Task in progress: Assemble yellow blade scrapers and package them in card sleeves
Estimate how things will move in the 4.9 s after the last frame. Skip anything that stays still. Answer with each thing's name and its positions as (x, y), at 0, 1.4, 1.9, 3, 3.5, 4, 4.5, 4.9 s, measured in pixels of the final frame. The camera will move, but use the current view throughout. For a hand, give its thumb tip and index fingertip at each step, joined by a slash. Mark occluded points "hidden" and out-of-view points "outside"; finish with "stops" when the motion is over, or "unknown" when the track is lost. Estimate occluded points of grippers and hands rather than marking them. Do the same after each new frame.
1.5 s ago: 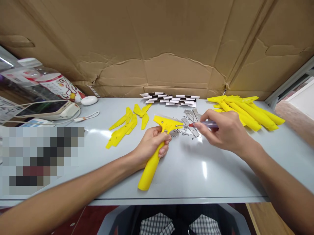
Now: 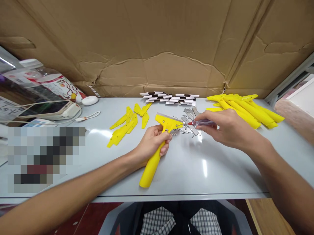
right hand: (198, 126)/(195, 124) (202, 125)/(201, 131) (202, 128)/(205, 126) (198, 121)/(202, 122) (196, 122)/(202, 122) (197, 122)/(200, 124) (196, 122)/(203, 125) (199, 126)/(196, 127)

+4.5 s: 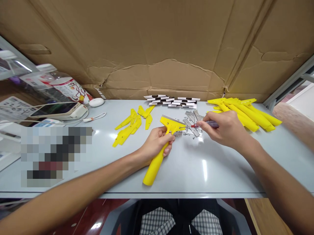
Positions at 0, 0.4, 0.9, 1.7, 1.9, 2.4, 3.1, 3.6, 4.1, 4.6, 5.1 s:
right hand: (197, 124)/(204, 127) (200, 128)/(197, 129) (200, 131)/(206, 130) (198, 126)/(200, 128) (199, 126)/(198, 128) (198, 124)/(201, 124) (198, 125)/(201, 124) (201, 126)/(199, 128) (196, 127)/(202, 125) (199, 128)/(202, 127) (199, 128)/(199, 126)

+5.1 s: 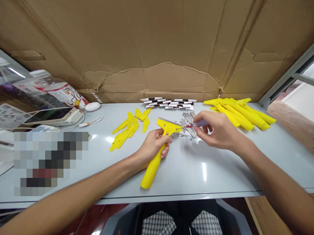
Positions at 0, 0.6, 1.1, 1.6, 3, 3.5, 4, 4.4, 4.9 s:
right hand: (196, 129)/(195, 127) (192, 129)/(194, 129) (194, 128)/(194, 132) (191, 127)/(198, 125) (193, 129)/(192, 126) (192, 127)/(193, 126) (193, 129)/(194, 133) (191, 130)/(188, 127) (195, 128)/(191, 131)

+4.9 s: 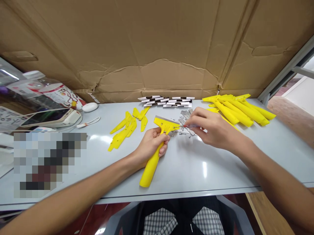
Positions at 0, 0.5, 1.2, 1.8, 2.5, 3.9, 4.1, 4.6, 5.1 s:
yellow blade scraper: (156, 151) (157, 151) (157, 150) (159, 151) (158, 150) (157, 149) (158, 149) (161, 146) (162, 152)
small red and clear screwdriver: (192, 126) (198, 124) (196, 122) (197, 123) (197, 128) hidden hidden hidden hidden
left hand: (172, 137)/(165, 140) (173, 138)/(164, 142) (173, 137)/(165, 141) (175, 138)/(166, 140) (174, 137)/(166, 140) (163, 128)/(168, 139) (163, 128)/(168, 141) (172, 131)/(169, 125) (178, 138)/(167, 139)
right hand: (192, 126)/(189, 129) (194, 128)/(192, 126) (194, 126)/(191, 122) (192, 127)/(192, 122) (196, 130)/(190, 130) (197, 128)/(196, 133) (197, 128)/(196, 133) (197, 130)/(195, 133) (186, 126)/(185, 129)

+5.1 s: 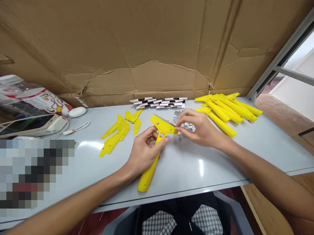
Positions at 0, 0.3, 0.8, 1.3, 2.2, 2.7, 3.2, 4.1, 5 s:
yellow blade scraper: (156, 153) (156, 154) (157, 155) (154, 145) (154, 142) (160, 151) (160, 156) stops
left hand: (171, 139)/(160, 140) (173, 141)/(161, 144) (174, 144)/(164, 147) (166, 142)/(167, 122) (161, 128)/(158, 120) (170, 136)/(167, 130) (173, 141)/(171, 138) stops
right hand: (179, 127)/(178, 129) (176, 132)/(176, 135) (175, 138)/(178, 127) (176, 129)/(181, 125) (194, 129)/(192, 132) (194, 126)/(194, 129) (178, 129)/(175, 133) (176, 130)/(175, 135) (175, 134)/(174, 137)

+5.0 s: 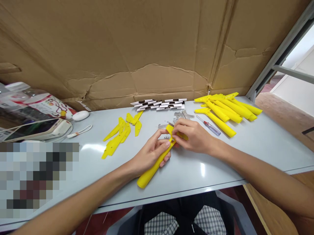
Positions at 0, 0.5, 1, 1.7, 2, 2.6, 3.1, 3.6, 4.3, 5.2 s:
yellow blade scraper: (160, 157) (160, 157) (160, 156) (160, 156) (160, 154) (158, 150) stops
small red and clear screwdriver: (210, 127) (210, 127) (210, 127) (210, 127) (209, 125) (208, 122) (189, 128) (189, 127) (185, 126) (183, 125)
left hand: (173, 140)/(171, 138) (173, 142)/(171, 139) (173, 142)/(171, 139) (173, 141)/(171, 139) (172, 139)/(170, 135) (167, 135)/(165, 130) (170, 137)/(167, 132) stops
right hand: (175, 135)/(174, 138) (176, 132)/(175, 133) (176, 131)/(174, 134) (176, 131)/(174, 133) (177, 122)/(179, 127) (210, 124)/(210, 127) (186, 129)/(185, 130) (186, 130)/(186, 130) (184, 126)/(181, 130) (182, 123)/(185, 125)

